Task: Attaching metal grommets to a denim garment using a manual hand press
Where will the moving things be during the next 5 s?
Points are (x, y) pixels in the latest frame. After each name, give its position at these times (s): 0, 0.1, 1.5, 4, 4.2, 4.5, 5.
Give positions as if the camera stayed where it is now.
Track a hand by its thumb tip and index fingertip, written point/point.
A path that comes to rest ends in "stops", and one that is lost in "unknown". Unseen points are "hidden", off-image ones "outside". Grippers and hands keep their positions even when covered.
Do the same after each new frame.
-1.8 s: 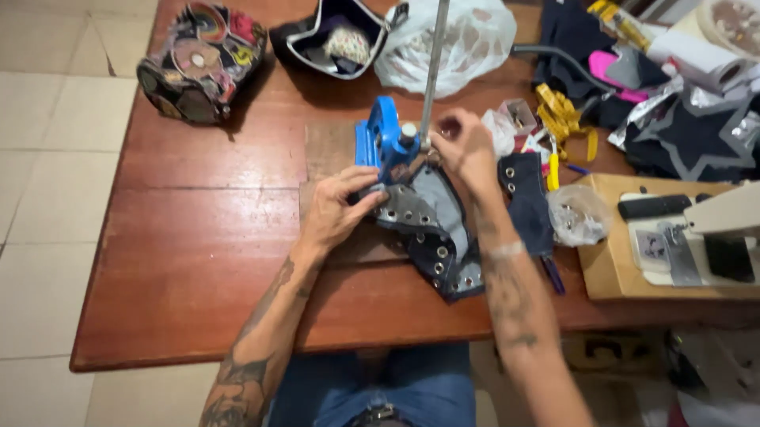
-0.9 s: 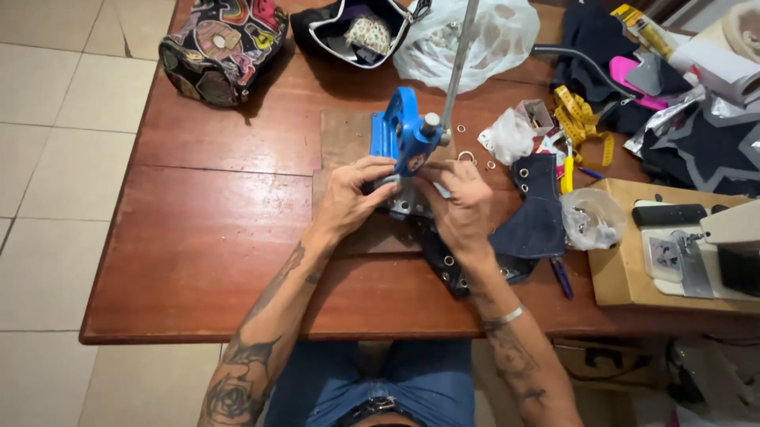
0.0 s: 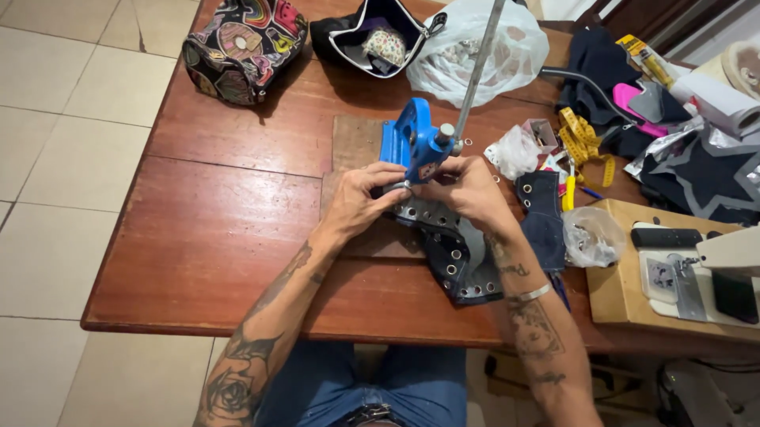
metal lever of the blue hand press: (481, 57) (481, 57) hidden (559, 48) (498, 82) (462, 102) (462, 102)
left hand: (407, 192)/(410, 177) (408, 193)/(411, 177) (409, 191)/(407, 176) (400, 138)/(391, 164) (373, 142)/(380, 170) (393, 175)/(384, 178) (391, 203)/(388, 203)

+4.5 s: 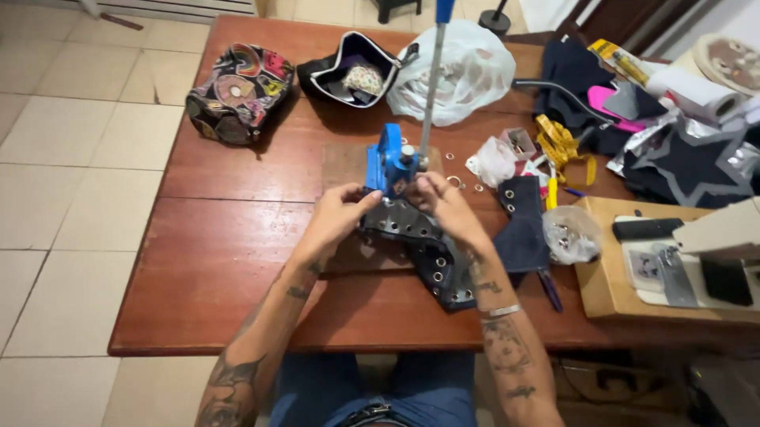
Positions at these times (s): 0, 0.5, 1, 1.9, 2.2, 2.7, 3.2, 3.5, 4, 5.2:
denim garment with grommets: (451, 251) (450, 261) (454, 269) (456, 290) (442, 283) (431, 289) (437, 287) stops
left hand: (381, 196)/(375, 199) (382, 221)/(380, 222) (386, 281)/(372, 271) (363, 293)/(365, 280) (319, 303)/(317, 299) (307, 311)/(301, 289) (292, 321)/(293, 283) (291, 339)/(293, 298) (288, 337)/(284, 293) (291, 314)/(277, 290)
right hand: (418, 180)/(409, 178) (403, 225)/(403, 224) (405, 290)/(406, 276) (408, 296)/(400, 273) (372, 299)/(389, 286) (441, 297)/(433, 275) (438, 330)/(441, 283) (366, 363)/(345, 315) (391, 350)/(393, 287) (369, 321)/(368, 295)

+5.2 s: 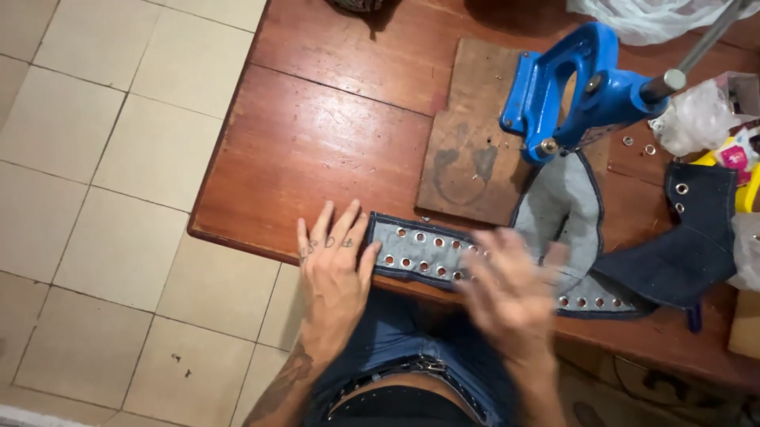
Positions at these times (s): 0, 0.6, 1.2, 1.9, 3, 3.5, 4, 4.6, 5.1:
purple-handled thread snips: (695, 317) (686, 306) (707, 321) (524, 307) (444, 231) (438, 223) (418, 223) (498, 248) (483, 255)
left hand: (377, 245)/(368, 214) (379, 237)/(370, 210) (376, 240)/(372, 222) (395, 247)/(377, 237) (424, 286)/(408, 269) (400, 277)/(391, 253) (377, 272)/(376, 271) (366, 265)/(352, 263) (466, 320)/(462, 304)
right hand: (465, 278)/(476, 251) (681, 314)/(701, 297) (700, 325)/(720, 327) (500, 292)/(518, 315) (418, 243)/(426, 247) (407, 235)/(419, 243) (390, 230)/(405, 249) (465, 244)/(467, 263) (451, 261)/(466, 274)

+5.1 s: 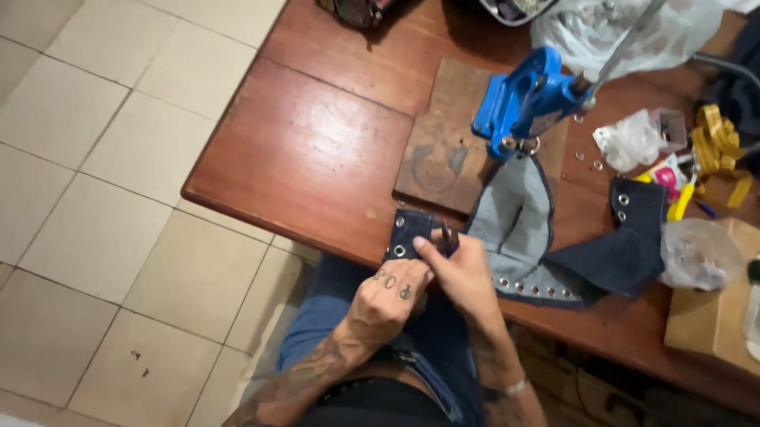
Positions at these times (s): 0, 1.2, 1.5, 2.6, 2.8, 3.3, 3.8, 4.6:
denim garment with grommets: (522, 255) (510, 252) (511, 251) (508, 251) (510, 249) (431, 221) (374, 206) (365, 205)
purple-handled thread snips: (449, 238) (433, 217) (416, 225) (378, 234) (378, 231) (576, 313) (488, 319) (521, 326)
left hand: (427, 281)/(424, 268) (351, 200)/(354, 196) (353, 212)/(337, 196) (353, 223)/(335, 211) (353, 221)/(335, 210) (264, 147)/(244, 135) (349, 198)/(353, 162) (433, 238)/(473, 238)
right hand: (420, 242)/(433, 255) (430, 209)/(406, 213) (405, 225)/(403, 207) (372, 238)/(384, 236) (374, 235)/(383, 236) (552, 278)/(560, 311) (498, 318)/(481, 295) (527, 313)/(520, 295)

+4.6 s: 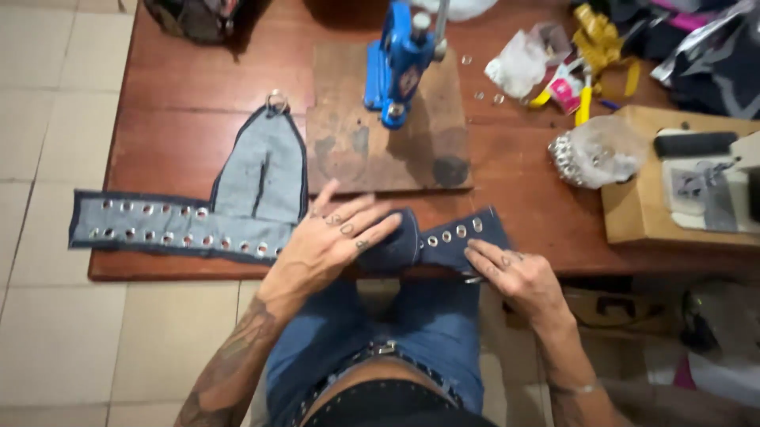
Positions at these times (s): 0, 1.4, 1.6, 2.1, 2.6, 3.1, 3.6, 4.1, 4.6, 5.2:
denim garment with grommets: (285, 219) (285, 204) (289, 212) (296, 216) (297, 214) (324, 235) (356, 245) (373, 246) stops
purple-handled thread snips: (477, 279) hidden hidden hidden hidden (444, 270) (516, 168) (440, 279) (425, 272) (424, 270)
left hand: (362, 227)/(396, 214) (367, 217)/(380, 200) (374, 221)/(386, 199) (380, 234)/(384, 212) (383, 231)/(377, 228) (388, 227)/(389, 234) (390, 243)/(395, 248) (397, 252)/(400, 257) stops
right hand: (480, 265)/(468, 250) (475, 246)/(471, 235) (427, 253)/(416, 241) (426, 258)/(418, 245) (437, 252)/(432, 236) (428, 264)/(432, 248) (488, 180)/(503, 163) (429, 284)/(439, 272) (417, 279)/(427, 275) (415, 279)/(429, 276)

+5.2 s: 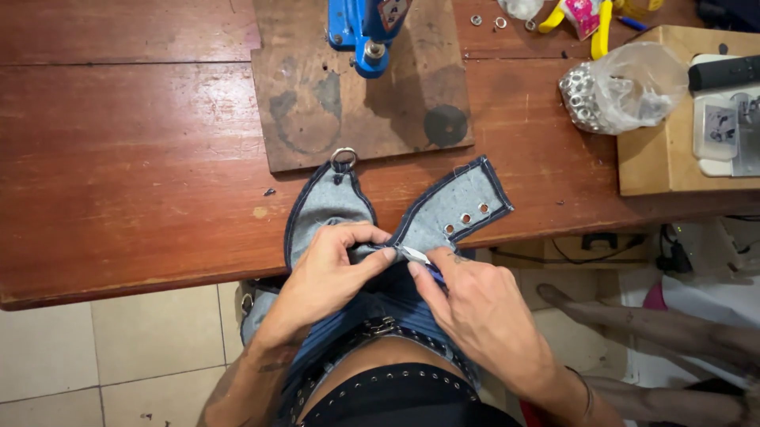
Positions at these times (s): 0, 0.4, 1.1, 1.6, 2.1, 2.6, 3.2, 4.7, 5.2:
purple-handled thread snips: (423, 263) (420, 263) (413, 260) (432, 269) (428, 254) (428, 257) (450, 249) (410, 254) (420, 248)
right hand: (413, 275)/(428, 270) (413, 276)/(433, 274) (411, 276)/(426, 279) (427, 280)/(425, 265) (434, 273)/(436, 255) (430, 274)/(433, 258) (445, 258)/(441, 240) (421, 257)/(405, 241) (430, 252)/(421, 234)

